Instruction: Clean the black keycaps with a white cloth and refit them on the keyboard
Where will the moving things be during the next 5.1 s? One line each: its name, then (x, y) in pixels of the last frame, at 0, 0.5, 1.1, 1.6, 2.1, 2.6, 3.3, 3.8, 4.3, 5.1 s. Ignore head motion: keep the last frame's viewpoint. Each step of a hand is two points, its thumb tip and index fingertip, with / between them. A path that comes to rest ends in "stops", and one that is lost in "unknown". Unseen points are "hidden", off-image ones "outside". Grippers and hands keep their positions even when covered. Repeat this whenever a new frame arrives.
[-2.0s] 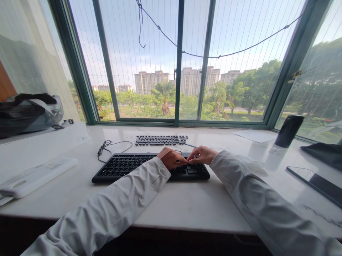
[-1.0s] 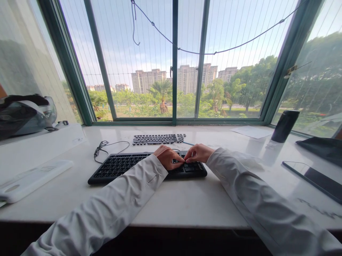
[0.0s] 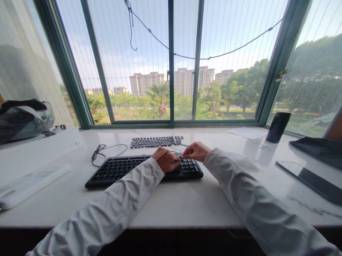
white cloth: hidden hidden hidden hidden hidden hidden (203, 156) (191, 139) (177, 147) (179, 152)
black keycap: hidden hidden hidden hidden (184, 136) (176, 143) (175, 149) (175, 149) hidden hidden
left hand: (180, 162)/(180, 161) (176, 153)/(175, 152) (173, 151)/(171, 153) (173, 151)/(171, 154) (172, 150)/(171, 153) (176, 150)/(175, 142) (175, 151)/(175, 148) (175, 150)/(176, 141) (178, 151)/(178, 141) (178, 153)/(180, 143)
right hand: (184, 158)/(183, 157) (184, 157)/(184, 157) (190, 140)/(191, 140) unknown

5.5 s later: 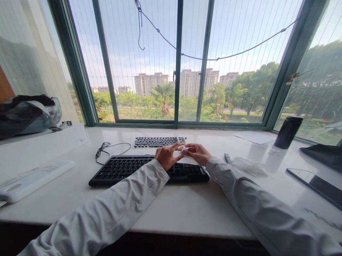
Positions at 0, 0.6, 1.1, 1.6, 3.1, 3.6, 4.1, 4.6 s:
white cloth: (183, 153) (184, 156) (186, 156) (187, 156) (185, 156) (185, 157) (186, 159) (186, 160)
right hand: (182, 152)/(182, 150) (182, 152)/(183, 149) (184, 148)/(179, 146) (187, 146)/(180, 143) (184, 147)/(183, 147) stops

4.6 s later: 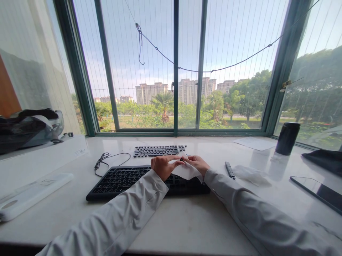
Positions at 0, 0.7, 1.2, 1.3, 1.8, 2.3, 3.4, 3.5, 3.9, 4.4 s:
right hand: (182, 157)/(180, 163) (182, 160)/(178, 163) (182, 155)/(181, 160) (182, 155)/(181, 160) (182, 157)/(180, 158) (183, 155)/(181, 159) (184, 154)/(181, 155) stops

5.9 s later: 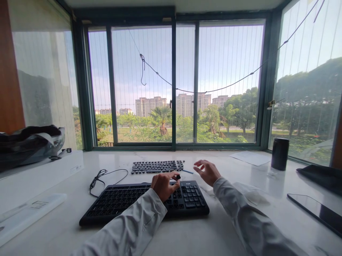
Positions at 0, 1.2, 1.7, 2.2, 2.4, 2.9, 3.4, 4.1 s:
black keycap: (177, 177) (183, 186) hidden hidden hidden hidden hidden hidden
left hand: (179, 180)/(180, 175) (184, 189)/(184, 187) (183, 191)/(183, 190) (182, 192)/(185, 194) (183, 192)/(184, 193) (184, 195)/(181, 193) (185, 195)/(180, 195) (178, 182)/(177, 183)
right hand: (194, 168)/(194, 166) (185, 188)/(183, 186) (185, 190)/(183, 189) (185, 192)/(184, 190) (185, 191)/(185, 190) (186, 191)/(188, 195) (189, 192)/(192, 198) (187, 183)/(184, 185)

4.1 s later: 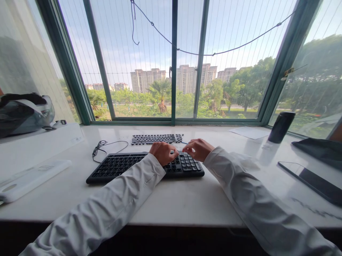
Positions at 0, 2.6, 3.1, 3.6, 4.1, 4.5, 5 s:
black keycap: hidden hidden (186, 131) (178, 142) (177, 147) stops
left hand: (177, 151)/(176, 152) (176, 148)/(171, 152) (175, 148)/(171, 152) (176, 148)/(175, 141) (178, 150)/(179, 145) (178, 148)/(177, 143) (179, 147)/(178, 143)
right hand: (185, 151)/(183, 154) (184, 136)/(183, 132) (186, 132)/(187, 132) (177, 144)/(178, 146) (178, 147)/(176, 151) (194, 146)/(195, 144) (190, 139)/(190, 142)

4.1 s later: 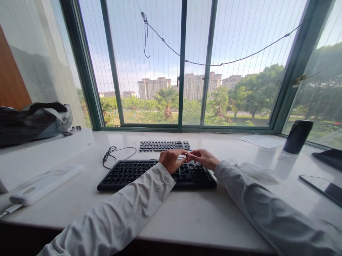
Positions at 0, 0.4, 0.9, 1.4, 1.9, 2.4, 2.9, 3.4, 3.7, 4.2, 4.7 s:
white cloth: hidden (211, 165) (210, 161) (197, 164) stops
right hand: (188, 155)/(185, 159) (203, 154)/(204, 153) (199, 147)/(200, 150) (191, 156)/(192, 153) (190, 157)/(191, 153) (189, 156)/(191, 154) (190, 155)/(189, 154) (191, 152)/(190, 152) (190, 155)/(189, 153) (192, 154)/(186, 151) (190, 156)/(193, 153)

